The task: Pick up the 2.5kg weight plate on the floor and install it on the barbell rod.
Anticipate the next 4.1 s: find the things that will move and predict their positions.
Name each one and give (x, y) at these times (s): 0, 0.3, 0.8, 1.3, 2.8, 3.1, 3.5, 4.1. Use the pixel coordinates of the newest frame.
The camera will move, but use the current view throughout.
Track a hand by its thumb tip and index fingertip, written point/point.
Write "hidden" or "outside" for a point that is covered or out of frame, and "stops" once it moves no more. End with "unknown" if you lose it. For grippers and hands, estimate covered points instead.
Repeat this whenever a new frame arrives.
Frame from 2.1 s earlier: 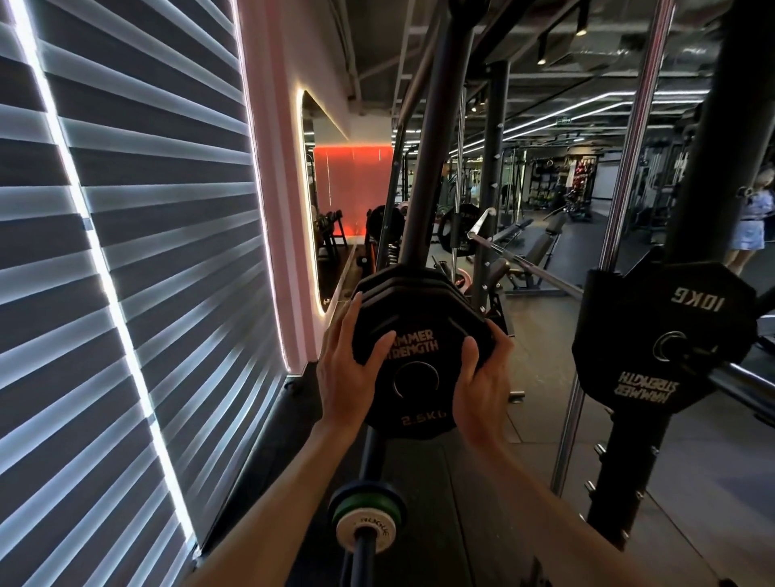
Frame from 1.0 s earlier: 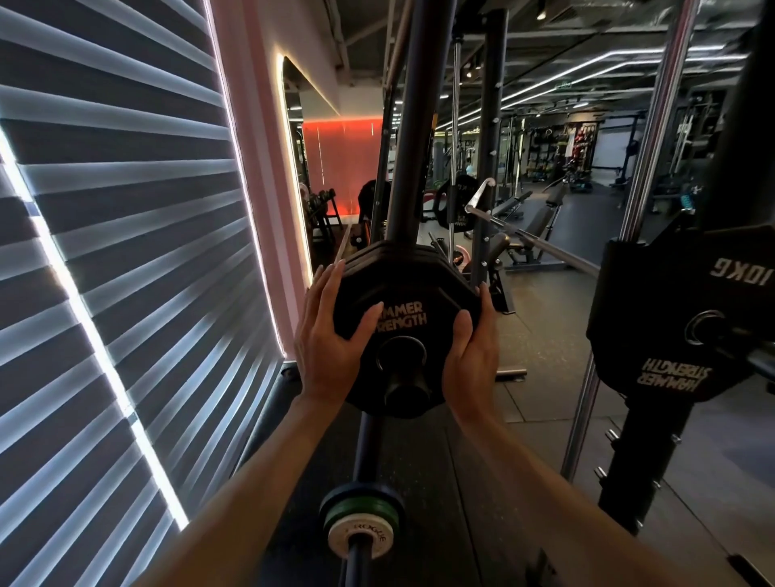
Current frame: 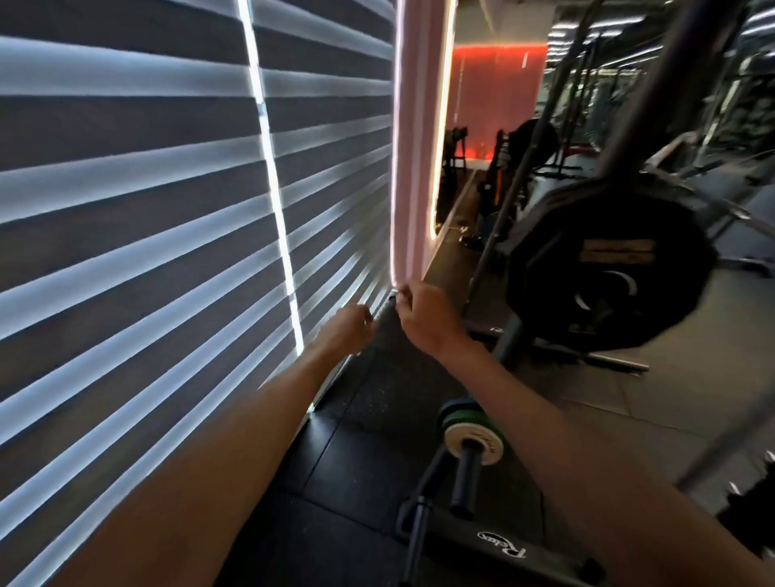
left hand: (375, 318)/(372, 327) (304, 384)/(297, 393) (330, 363)/(326, 371) (378, 288)/(375, 292) (461, 207)/(460, 210) (481, 206)/(480, 209) (505, 211)/(504, 215) (510, 215)/(508, 215)
right hand: (403, 294)/(402, 299) (330, 374)/(336, 378) (344, 365)/(347, 372) (387, 292)/(386, 297) (461, 209)/(461, 212) (482, 205)/(482, 209) (496, 213)/(495, 216) (501, 215)/(499, 220)

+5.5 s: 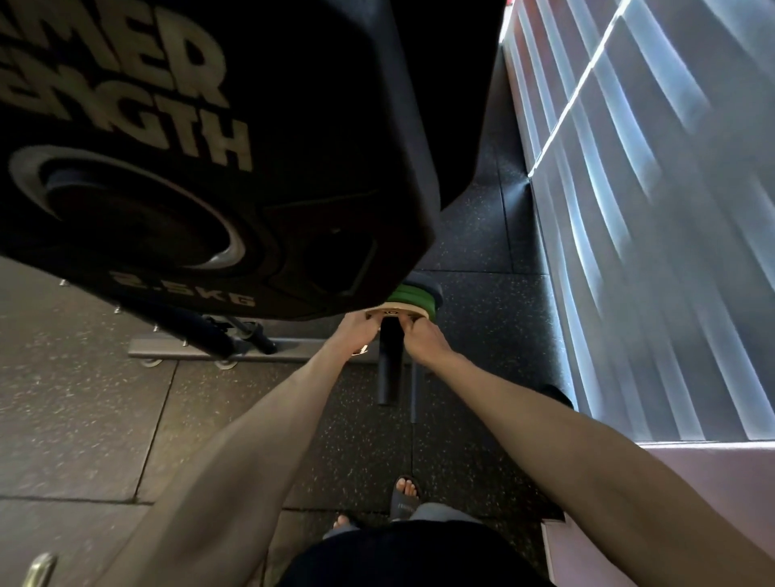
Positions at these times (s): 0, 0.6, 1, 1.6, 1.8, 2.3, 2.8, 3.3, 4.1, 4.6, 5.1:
stack of small white, green and blue plates: (408, 303) (381, 328) stops
black 2.5kg Hammer Strength plate stack: (206, 157) (206, 157) (206, 157) (206, 157) (159, 91) (197, 82) (202, 55) (204, 48) (220, 29) (242, 1) outside
left hand: (378, 314)/(379, 312) (337, 327)/(342, 339) (191, 349)/(214, 350) unknown
right hand: (404, 314)/(403, 331) (359, 339)/(366, 345) (181, 424)/(207, 394) unknown

